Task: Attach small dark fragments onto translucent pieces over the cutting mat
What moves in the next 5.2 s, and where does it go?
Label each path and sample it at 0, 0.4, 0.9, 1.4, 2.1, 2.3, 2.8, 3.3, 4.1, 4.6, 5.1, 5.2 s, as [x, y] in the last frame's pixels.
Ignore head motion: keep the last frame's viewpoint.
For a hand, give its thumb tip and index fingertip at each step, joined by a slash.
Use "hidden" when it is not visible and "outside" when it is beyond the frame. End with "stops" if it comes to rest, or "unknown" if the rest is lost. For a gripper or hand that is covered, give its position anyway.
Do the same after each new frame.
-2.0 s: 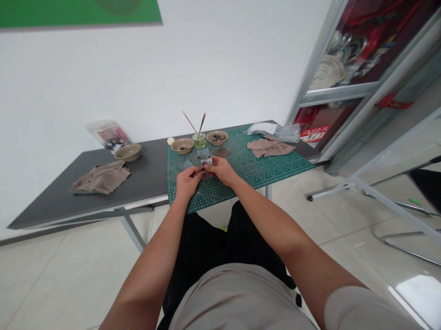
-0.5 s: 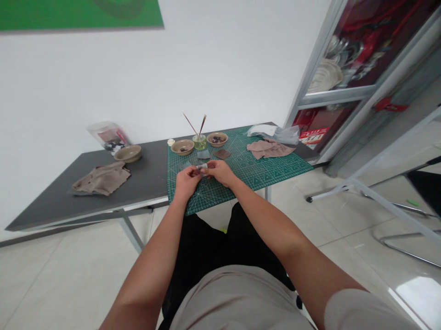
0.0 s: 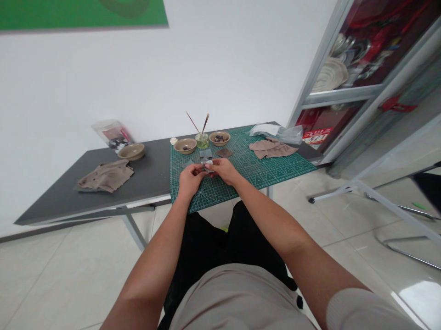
small gray sandpaper piece: [208, 166] [206, 165] [208, 165] [208, 162] [209, 163] [209, 162] [239, 155] [248, 148] [242, 150] stops
right hand: [203, 167]/[205, 168] [204, 167]/[208, 167] [206, 167]/[209, 165] [206, 164]/[207, 164] [205, 165]/[206, 165] [206, 166]/[208, 163] [232, 157]/[241, 151] [244, 150]/[248, 145] [243, 151]/[241, 148] [245, 149]/[241, 147] [238, 154]/[240, 151] [239, 151]/[241, 146]

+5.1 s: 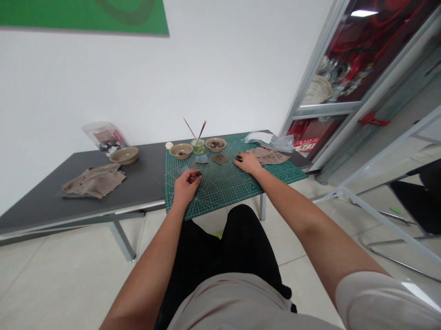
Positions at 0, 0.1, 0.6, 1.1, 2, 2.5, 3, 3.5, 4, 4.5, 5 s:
brown sandpaper piece with pale backing: [220, 159] [220, 159] [220, 159] [220, 159] [219, 159] [224, 157] [212, 167] [208, 172] stops
right hand: [234, 161]/[236, 158] [235, 158]/[237, 153] [199, 175]/[198, 173] [200, 170]/[200, 171] [224, 161]/[223, 158] [223, 156]/[222, 157] [205, 167]/[208, 165] [204, 171]/[206, 169] [202, 174]/[203, 172] stops

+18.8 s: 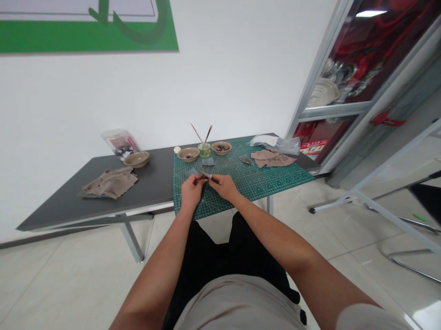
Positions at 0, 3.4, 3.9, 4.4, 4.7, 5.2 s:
left hand: [205, 179]/[205, 178] [198, 180]/[202, 174] [196, 179]/[201, 172] [196, 179]/[200, 173] [201, 179]/[200, 174] [205, 180]/[201, 177]

